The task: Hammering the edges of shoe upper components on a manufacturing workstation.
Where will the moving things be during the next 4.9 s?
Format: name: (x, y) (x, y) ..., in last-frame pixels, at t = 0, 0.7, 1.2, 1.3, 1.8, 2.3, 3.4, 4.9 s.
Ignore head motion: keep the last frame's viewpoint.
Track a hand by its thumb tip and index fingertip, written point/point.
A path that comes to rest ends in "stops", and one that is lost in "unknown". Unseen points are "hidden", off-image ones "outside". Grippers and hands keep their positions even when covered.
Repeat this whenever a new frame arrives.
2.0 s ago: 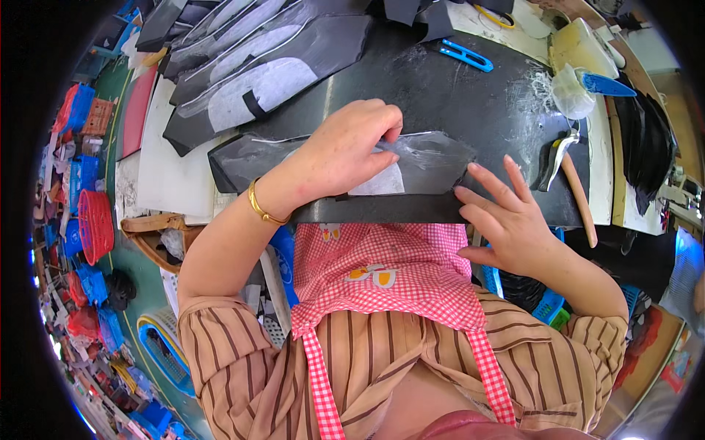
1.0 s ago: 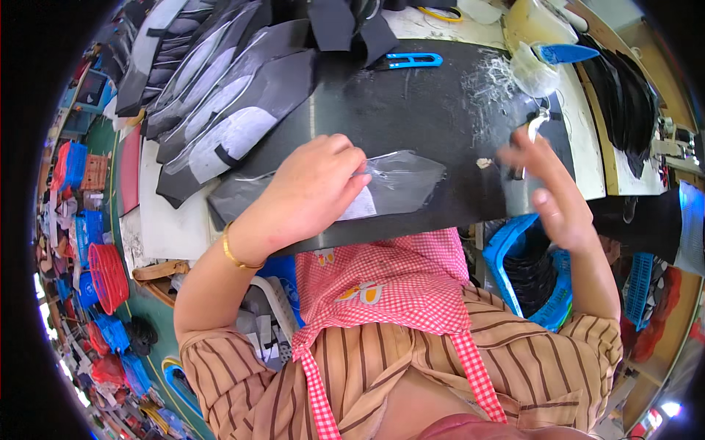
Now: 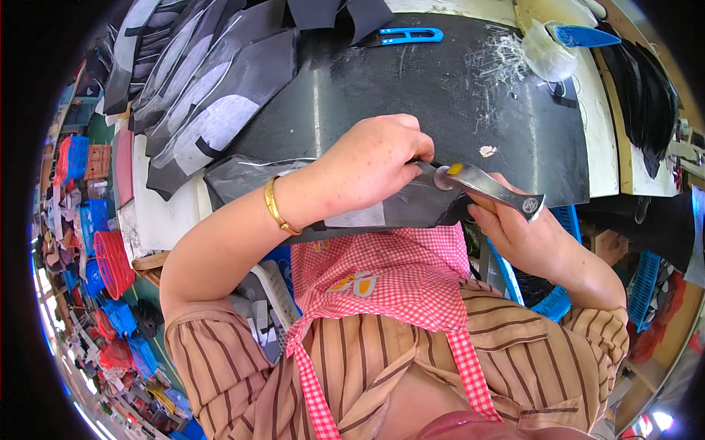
metal hammer with wooden handle: (487, 192) (478, 175) (476, 166) (462, 178) (445, 162) (445, 152) (382, 166) (361, 197)
black shoe upper with white patch and tab: (336, 198) (333, 198) (329, 197) (330, 198) (320, 202) (316, 205) (328, 222) (347, 200)
left hand: (413, 170)/(420, 159) (400, 174)/(408, 162) (396, 187)/(405, 173) (392, 178)/(400, 166) (372, 190)/(371, 179) (354, 198)/(358, 186) (325, 212)/(325, 196) (307, 210)/(304, 200)
right hand: (475, 214)/(468, 191) (468, 200)/(459, 178) (462, 191)/(453, 177) (457, 200)/(447, 183) (443, 182)/(446, 169) (423, 189)/(410, 166) (375, 200)/(368, 177) (372, 209)/(368, 187)

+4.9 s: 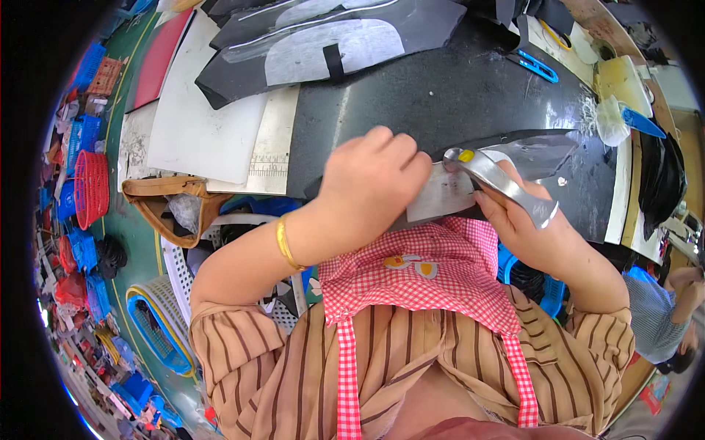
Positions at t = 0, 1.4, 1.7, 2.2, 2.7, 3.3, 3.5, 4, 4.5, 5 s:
metal hammer with wooden handle: (498, 185) (447, 176) (437, 172) (441, 167) (414, 176) (569, 170) (590, 183) stops
black shoe upper with white patch and tab: (463, 181) (455, 181) (450, 182) (451, 182) (452, 179) (451, 175) (464, 171) (486, 174) (486, 185) (437, 182)
left hand: (409, 176)/(416, 165) (360, 184)/(365, 165) (347, 187)/(356, 170) (351, 189)/(350, 171) (348, 190)/(348, 179) (346, 185)/(325, 152) (371, 194)/(351, 168) (434, 213)/(429, 174) (419, 247)/(433, 187) (370, 254)/(384, 184)
right hand: (484, 197)/(480, 177) (436, 201)/(430, 191) (428, 192)/(422, 179) (414, 186)/(428, 167) (402, 199)/(407, 174) (550, 173)/(553, 156) (584, 191)/(594, 183) (568, 197)/(603, 164) (493, 263)/(488, 241) (511, 262)/(498, 193)

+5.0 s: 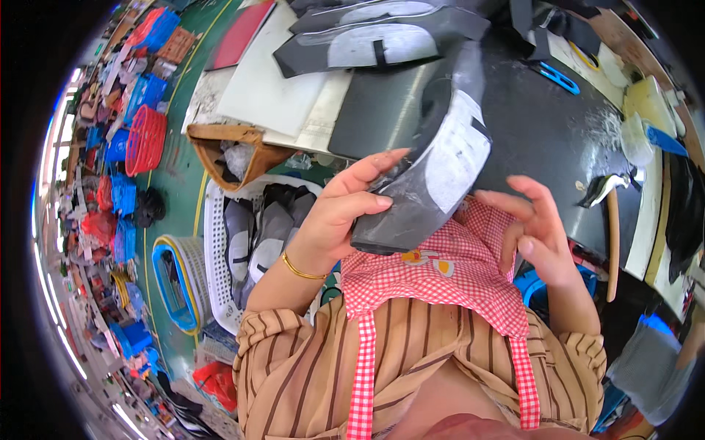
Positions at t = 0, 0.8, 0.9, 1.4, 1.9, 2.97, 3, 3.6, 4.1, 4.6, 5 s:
metal hammer with wooden handle: (613, 205) (613, 205) (613, 205) (613, 205) (613, 205) (613, 205) (613, 205) (613, 205) (608, 204) (574, 223) (577, 201)
black shoe upper with white patch and tab: (452, 152) (237, 269) (235, 263) hidden hidden hidden hidden hidden hidden hidden hidden
black shoe upper with white patch and tab: (381, 45) (381, 45) (381, 45) (381, 45) (383, 58) (254, 95) (225, 100) (391, 124) (435, 153) (449, 182) (449, 184)
black shoe upper with plain white patch: (383, 12) (383, 12) (383, 12) (383, 12) (383, 12) (370, 47) (373, 42) (402, 39) stops
stack of black and white shoe uppers: outside outside outside outside outside (379, 16) (382, 13) (408, 13) stops
left hand: (384, 201)/(408, 150) (228, 311)/(223, 295) (228, 307)/(215, 291) (352, 81)/(352, 58) (438, 49)/(428, 38) (223, 105)/(233, 87) (199, 109)/(211, 91) (447, 133)/(459, 120) (512, 168)/(518, 160) (530, 172)/(534, 167) (518, 182)/(530, 178)
right hand: (517, 242)/(510, 177) (526, 110)/(447, 103) (541, 117)/(461, 106) (440, 230)/(453, 166) (490, 63)/(494, 41) (407, 33)/(414, 25) (412, 30)/(419, 22) (513, 83)/(511, 69) (608, 220)/(615, 196) (554, 227)/(555, 206) (560, 203)/(553, 189)

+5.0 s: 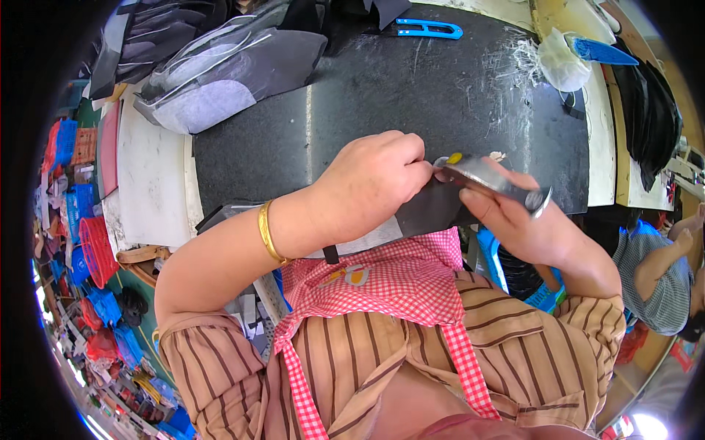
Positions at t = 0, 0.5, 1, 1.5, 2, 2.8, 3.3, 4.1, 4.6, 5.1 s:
metal hammer with wooden handle: (491, 185) (489, 174) (467, 179) (443, 197) (424, 197) (433, 196) (423, 211) (402, 206) (360, 228) (333, 210)
black shoe upper with white patch and tab: (336, 220) (331, 225) (328, 222) (331, 223) (324, 221) (327, 224) (339, 231) (341, 232) (344, 236) (346, 230)
left hand: (410, 185)/(423, 174) (403, 186)/(413, 173) (387, 189)/(392, 177) (376, 211)/(384, 199) (360, 215)/(367, 185) (345, 218)/(346, 185) (338, 219)/(341, 195) (319, 230)/(319, 216) (300, 236)/(295, 218) (289, 239)/(280, 223)
right hand: (468, 195)/(457, 176) (457, 192)/(454, 177) (442, 198)/(452, 184) (420, 222)/(431, 199) (406, 213)/(411, 195) (416, 211)/(397, 190) (396, 228)/(398, 207) (370, 215)/(380, 187) (348, 246)/(353, 219) (310, 233)/(318, 199)

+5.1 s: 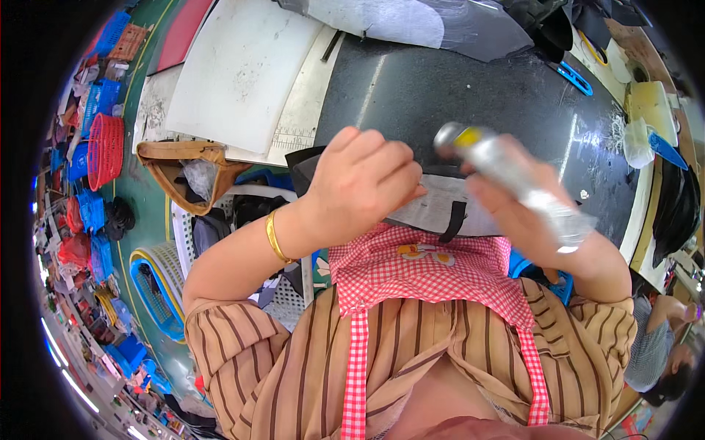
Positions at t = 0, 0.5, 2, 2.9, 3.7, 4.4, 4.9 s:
metal hammer with wooden handle: (513, 183) (470, 174) (398, 153) (620, 169) (624, 176) (571, 37) outside
black shoe upper with white patch and tab: (454, 206) (449, 210) (430, 208) (381, 199) (248, 270) hidden hidden
black shoe upper with plain white patch: (391, 20) (391, 20) (391, 20) (391, 20) (391, 20) (397, 38) (376, 37)
left hand: (402, 193)/(413, 173) (372, 182)/(379, 160) (341, 167)/(332, 143) (263, 207)/(264, 197) (221, 143)/(226, 128) (432, 56)/(450, 27) (428, 60)/(454, 41)
right hand: (460, 194)/(471, 167) (442, 194)/(455, 172) (367, 173)/(389, 157) (635, 151)/(623, 165) (612, 195)/(610, 159) (545, 45)/(546, 33) (439, 14)/outside

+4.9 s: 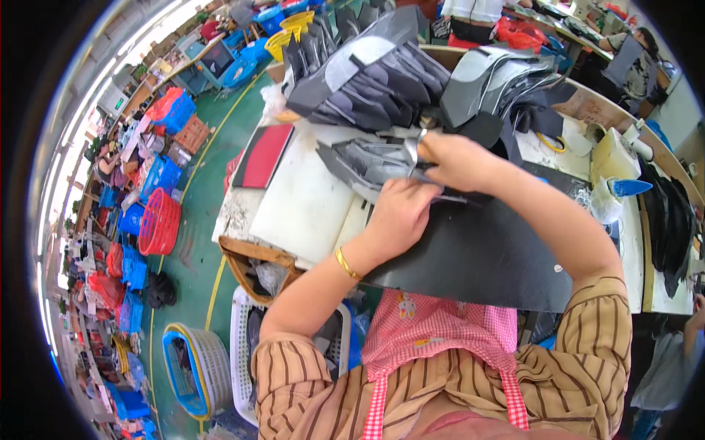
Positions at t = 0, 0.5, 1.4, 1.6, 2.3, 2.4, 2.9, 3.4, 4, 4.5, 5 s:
metal hammer with wooden handle: (419, 156) (433, 145) (553, 287) (555, 295) (574, 286) (569, 275) (550, 291) (546, 283) (533, 291) (531, 290) (535, 286)
black shoe upper with plain white patch: (397, 192) (345, 236) (463, 297) (467, 300) (461, 295) (458, 295) (456, 298) (457, 300) (457, 303) (453, 304) (451, 305)
stack of black and white shoe uppers: (386, 163) (416, 161) (426, 169) stops
left hand: (426, 206)/(438, 190) (328, 253)/(333, 240) (468, 250)/(468, 241) (524, 295)/(529, 285) (511, 284)/(521, 278) (508, 286)/(519, 280) (505, 286)/(514, 278) (496, 290)/(503, 283) (487, 295)/(495, 286) (475, 296)/(479, 289) (463, 298)/(471, 289)
right hand: (431, 171)/(430, 151) (444, 158)/(443, 143) (538, 305)/(542, 284) (540, 303)/(547, 283) (554, 292)/(549, 275) (548, 292)/(541, 277) (537, 297)/(543, 289) (534, 292)/(540, 287) (523, 300)/(530, 294) (518, 302)/(525, 294) (513, 295)/(519, 291)

